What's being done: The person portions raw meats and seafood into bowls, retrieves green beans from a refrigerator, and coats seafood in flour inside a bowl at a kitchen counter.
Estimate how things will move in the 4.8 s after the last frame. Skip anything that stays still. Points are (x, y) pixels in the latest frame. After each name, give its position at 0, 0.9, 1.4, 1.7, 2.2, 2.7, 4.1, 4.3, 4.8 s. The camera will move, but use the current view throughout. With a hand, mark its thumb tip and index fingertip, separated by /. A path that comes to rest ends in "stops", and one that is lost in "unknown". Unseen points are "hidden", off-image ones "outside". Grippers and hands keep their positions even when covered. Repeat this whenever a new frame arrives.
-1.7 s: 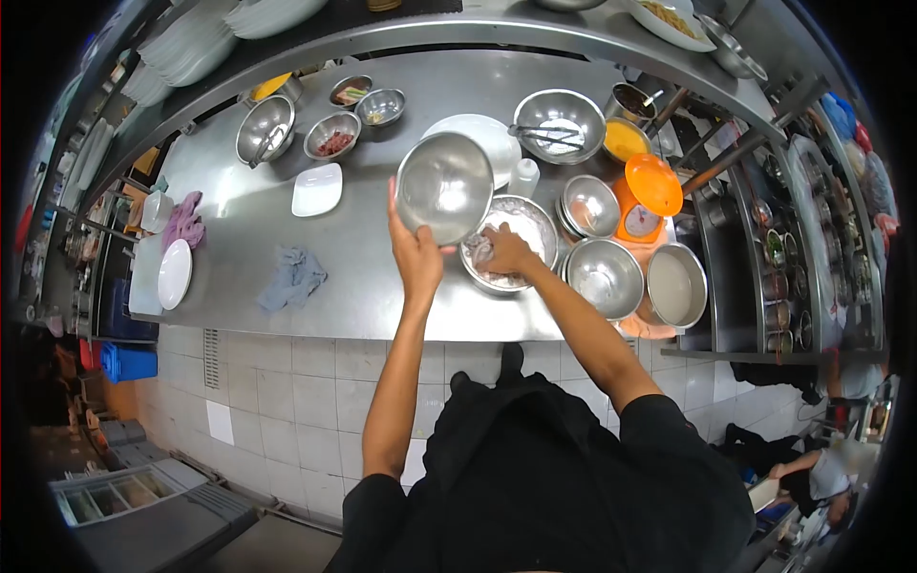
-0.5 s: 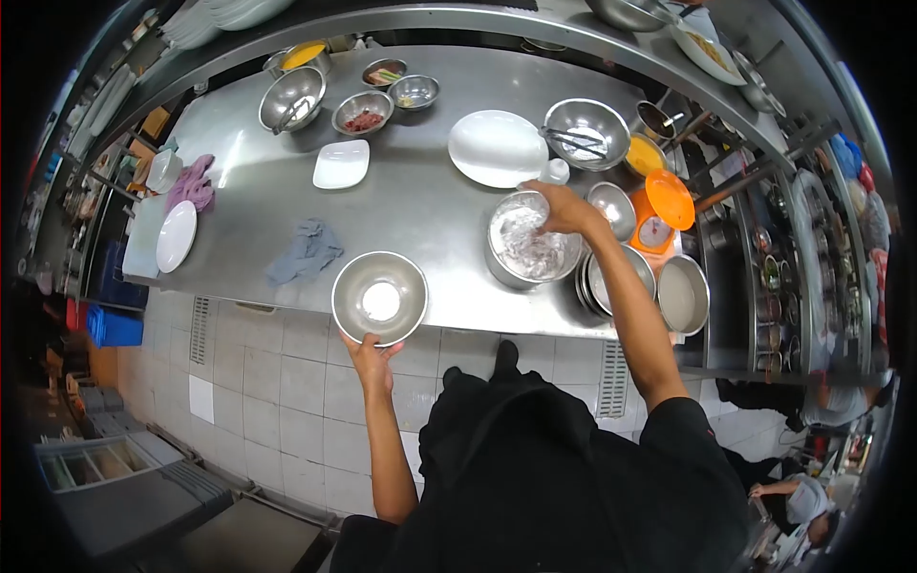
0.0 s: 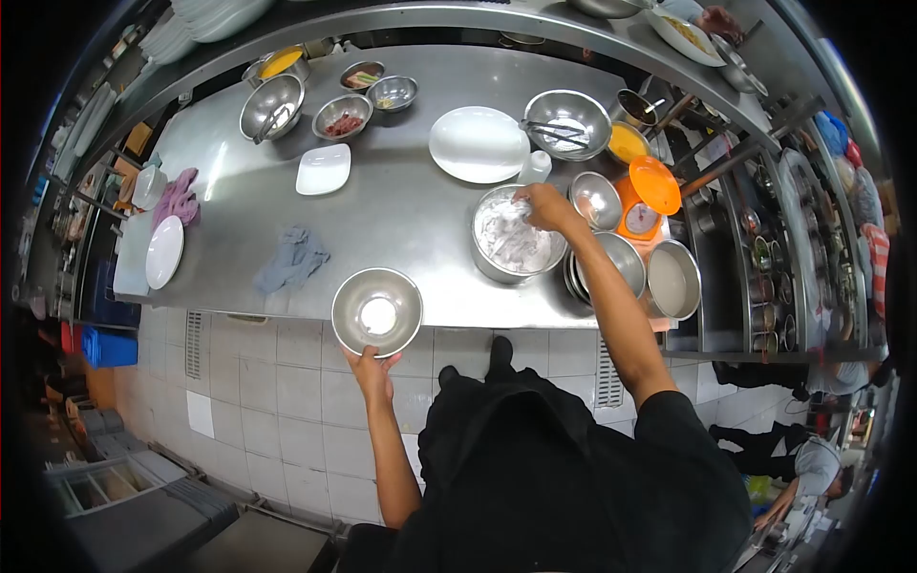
steel mixing bowl: (377, 312) (374, 316) (381, 317) (370, 325) (374, 315) (378, 309) (395, 302) (404, 297) (444, 229)
flour-coated seafood pieces: (513, 229) (503, 236) (509, 232) (509, 234) (505, 233) (500, 233) (507, 233) (505, 236) (532, 183)
left hand: (376, 344)/(351, 324) (374, 347)/(345, 329) (378, 347)/(350, 333) (371, 354)/(348, 342) (372, 346)/(343, 328) (375, 341)/(346, 321) (390, 335)/(362, 311) (397, 333)/(371, 308) (430, 262)/(401, 225)
right hand: (524, 219)/(515, 194) (501, 246)/(501, 214) (500, 243)/(505, 208) (509, 220)/(517, 186) (501, 250)/(493, 214) (501, 248)/(493, 215) (530, 252)/(503, 214) (520, 254)/(499, 224) (547, 198)/(534, 161)

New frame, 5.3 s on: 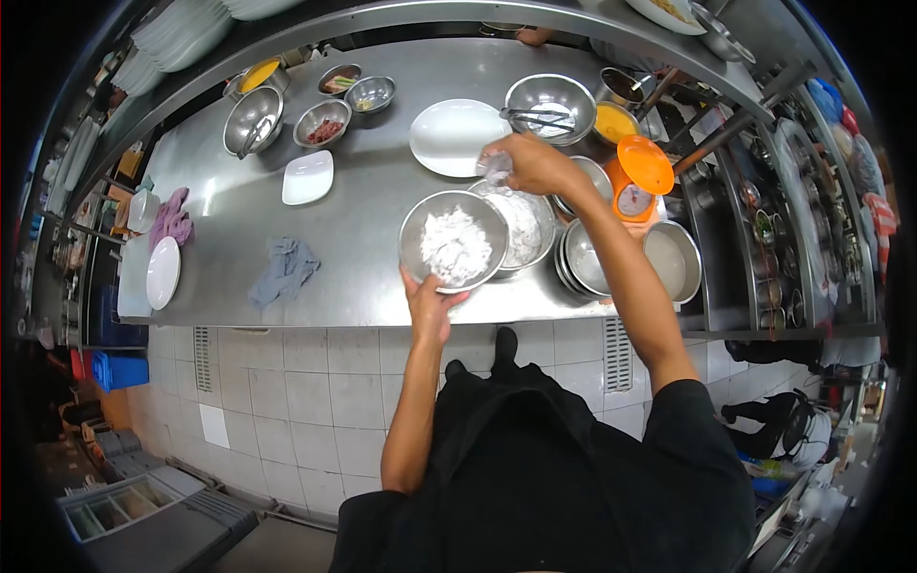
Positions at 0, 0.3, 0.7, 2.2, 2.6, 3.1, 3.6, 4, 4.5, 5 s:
steel mixing bowl: (454, 241) (390, 297) (391, 317) (426, 279) (396, 304) (437, 262) (395, 301) (400, 302) (418, 284) (441, 269)
flour-coated seafood pieces: (454, 245) (396, 297) (395, 320) (426, 285) (396, 308) (432, 269) (393, 305) (400, 307) (417, 288) (439, 273)
left hand: (440, 275)/(412, 247) (386, 335)/(356, 312) (385, 355)/(359, 334) (412, 314)/(390, 287) (388, 340)/(362, 315) (417, 296)/(395, 267) (382, 336)/(360, 309) (389, 339)/(365, 312) (403, 318)/(383, 286) (422, 301)/(402, 271)
right hand: (505, 189)/(484, 168) (520, 232)/(516, 225) (528, 244)/(513, 233) (517, 226)/(518, 224) (493, 239)/(487, 228) (465, 235)/(455, 214) (505, 220)/(496, 212) (486, 239)/(474, 234) (507, 215)/(494, 204) (521, 235)/(512, 223)

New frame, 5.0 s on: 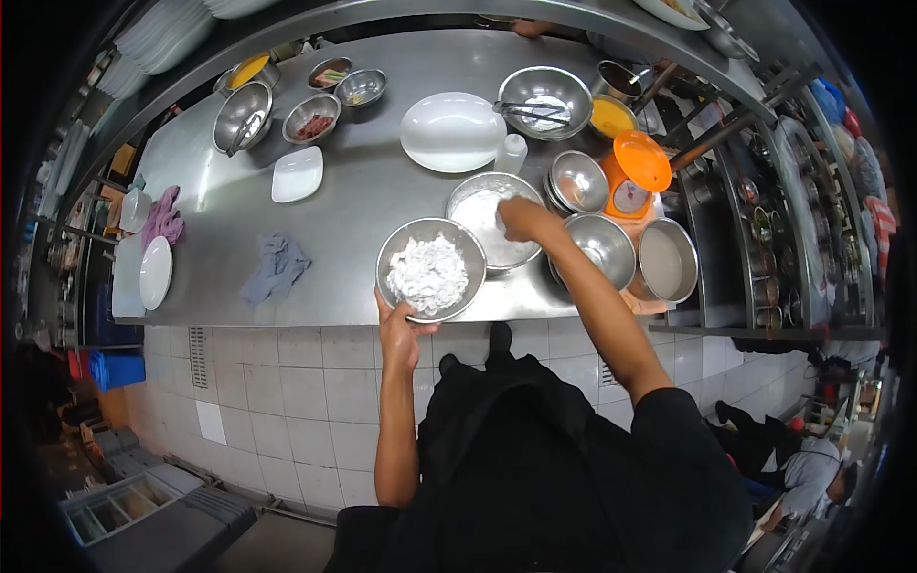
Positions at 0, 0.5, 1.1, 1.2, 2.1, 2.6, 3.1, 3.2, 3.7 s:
steel mixing bowl: (431, 269) (400, 299) (406, 286) (407, 283) (435, 260) (414, 295) (395, 280) (388, 276) (330, 159)
flour-coated seafood pieces: (428, 274) (400, 301) (406, 289) (406, 288) (431, 267) (413, 299) (397, 284) (391, 280) (330, 164)
left hand: (412, 303)/(391, 271) (389, 334)/(363, 306) (396, 323)/(369, 297) (397, 320)/(369, 294) (416, 295)/(395, 265) (405, 331)/(378, 304) (390, 316)/(363, 296) (384, 312)/(359, 295) (317, 188)/(304, 178)
right hand: (514, 233)/(504, 221) (483, 243)/(469, 233) (493, 223)/(479, 212) (497, 215)/(486, 201) (473, 227)/(461, 208) (484, 243)/(475, 235) (500, 232)/(478, 216) (498, 239)/(478, 224) (488, 228)/(481, 209)

